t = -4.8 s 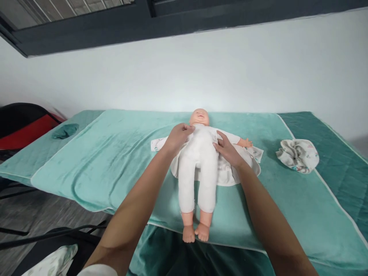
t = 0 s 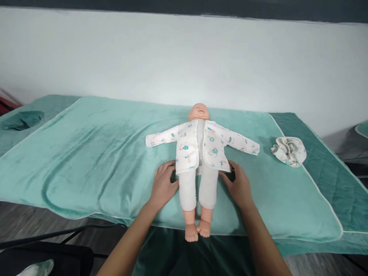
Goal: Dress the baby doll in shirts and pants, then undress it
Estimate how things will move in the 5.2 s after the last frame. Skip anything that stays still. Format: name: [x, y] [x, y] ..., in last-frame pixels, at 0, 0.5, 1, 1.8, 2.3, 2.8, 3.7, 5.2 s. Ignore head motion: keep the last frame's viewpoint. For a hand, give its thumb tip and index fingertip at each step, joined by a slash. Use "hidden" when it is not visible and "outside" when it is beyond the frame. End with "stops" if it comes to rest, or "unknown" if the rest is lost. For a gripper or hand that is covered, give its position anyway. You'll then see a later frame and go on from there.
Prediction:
baby doll: [200, 157] [200, 157] [200, 157] [200, 157] [200, 157] [200, 157] [206, 147] [208, 150]
white printed baby shirt: [201, 146] [203, 149] [201, 146] [203, 149] [199, 148] [204, 148] [205, 139] [203, 132]
left hand: [178, 176]/[180, 170] [177, 175]/[180, 175] [183, 173]/[188, 169] [180, 163]/[183, 167] [168, 153]/[166, 146] [158, 144]/[154, 139] [188, 131]/[192, 131] [192, 154]/[192, 152]
right hand: [221, 173]/[226, 163] [227, 171]/[227, 164] [214, 162]/[206, 145] [205, 125]/[206, 127] [197, 139]/[197, 130] [228, 145]/[223, 140] [222, 137]/[224, 132] [222, 152]/[219, 152]

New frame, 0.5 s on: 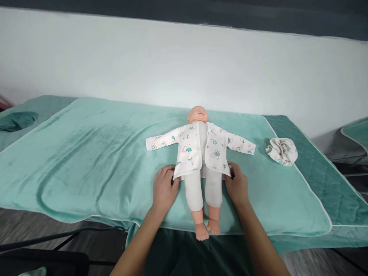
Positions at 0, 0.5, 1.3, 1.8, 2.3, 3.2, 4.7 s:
baby doll: [202, 159] [202, 159] [202, 159] [202, 159] [202, 159] [205, 148] [209, 149]
white printed baby shirt: [202, 150] [201, 147] [202, 149] [198, 149] [203, 149] [204, 140] [202, 134]
left hand: [177, 175]/[180, 175] [183, 173]/[187, 169] [180, 163]/[182, 167] [168, 154]/[166, 147] [157, 145]/[153, 141] [187, 132]/[191, 133] [192, 154]/[192, 152]
right hand: [225, 171]/[225, 164] [212, 162]/[205, 146] [204, 126]/[205, 129] [196, 140]/[196, 131] [225, 146]/[221, 141] [220, 138]/[222, 133] [220, 152]/[217, 152]

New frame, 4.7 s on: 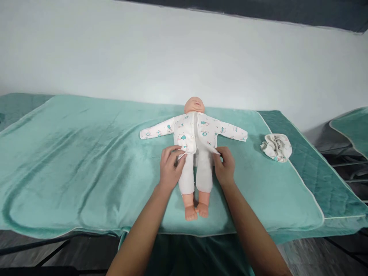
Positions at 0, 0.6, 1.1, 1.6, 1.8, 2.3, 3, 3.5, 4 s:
white printed baby pants: [277, 147] [277, 147] [279, 146] [268, 167] [268, 171] outside hidden outside [215, 243]
left hand: [185, 155]/[185, 153] [155, 156]/[149, 156] [181, 173]/[184, 169] [207, 205]/[213, 204] [207, 212]/[215, 209] [240, 225]/[228, 212] [223, 212]/[209, 181] [217, 203]/[214, 178] [212, 217]/[211, 181]
right hand: [215, 152]/[212, 152] [237, 161]/[241, 155] [275, 152]/[273, 148] [270, 165]/[267, 165] [271, 168]/[269, 170] [268, 250]/[245, 244] outside/[206, 235] [236, 197]/[212, 184] [224, 168]/[211, 163]

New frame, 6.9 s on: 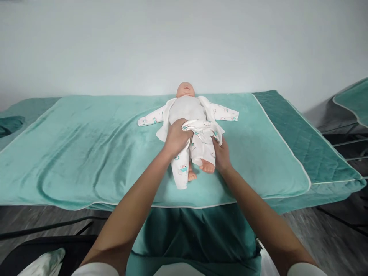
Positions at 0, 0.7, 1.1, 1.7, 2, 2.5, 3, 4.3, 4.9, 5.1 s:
white printed baby pants: [194, 148] [183, 143] [185, 143] [185, 146] [187, 144] [188, 149] [197, 177] [182, 167] [183, 152] [184, 151]
left hand: [191, 132]/[191, 129] [177, 123]/[181, 129] [186, 135]/[186, 134] [181, 125]/[183, 129] [183, 127]/[183, 130] [181, 133]/[183, 136] [187, 178]/[188, 175] [165, 153]/[165, 152] [167, 134]/[168, 134] [167, 132]/[168, 132]
right hand: [211, 138]/[209, 134] [182, 128]/[190, 127] [187, 122]/[192, 123] [182, 125]/[183, 125] [182, 123]/[184, 125] [182, 136]/[178, 135] [186, 159]/[187, 158] [181, 156]/[181, 153] [182, 138]/[185, 137] [180, 137]/[185, 136]

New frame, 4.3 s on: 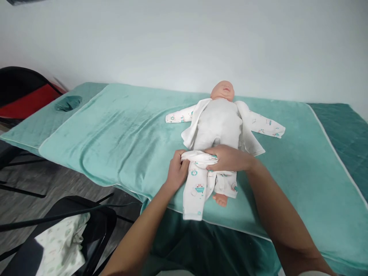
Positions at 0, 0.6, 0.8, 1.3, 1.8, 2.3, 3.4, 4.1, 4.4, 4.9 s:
white printed baby shirt: [221, 124] [221, 124] [221, 124] [221, 124] [221, 124] [221, 124] [221, 124] [215, 120] [220, 118] [219, 117]
white printed baby pants: [204, 179] [208, 162] [209, 161] [215, 155] [208, 157] [207, 159] [213, 155] stops
left hand: [188, 158]/[188, 156] [193, 138]/[194, 137] [194, 135]/[195, 136] [196, 132]/[198, 130] [189, 138]/[202, 131] [199, 144]/[203, 140] [194, 126]/[192, 130] [174, 122]/[172, 121] [186, 126]/[186, 124] [196, 145]/[196, 138]
right hand: [207, 168]/[206, 164] [211, 147]/[214, 148] [209, 146]/[214, 146] [238, 124]/[239, 126] [221, 150]/[223, 148] [218, 159]/[223, 154] [236, 124]/[240, 129] [236, 126]/[239, 135] [237, 134]/[238, 139] [232, 152]/[225, 150]

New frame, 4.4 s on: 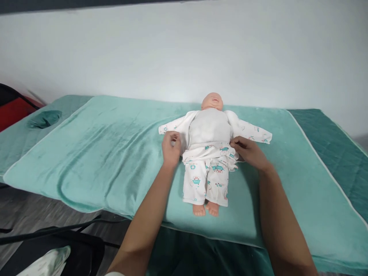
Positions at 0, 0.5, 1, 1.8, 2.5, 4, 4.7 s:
left hand: [179, 139]/[179, 137] [191, 158]/[190, 151] [190, 158]/[188, 154] [189, 146]/[186, 145] [192, 147]/[191, 145] [194, 136]/[187, 137] [196, 145]/[196, 140]
right hand: [230, 145]/[231, 149] [227, 162]/[220, 160] [231, 159]/[228, 151] [229, 150]/[235, 151] [229, 146]/[229, 147] [222, 140]/[225, 137] [224, 148]/[226, 145]

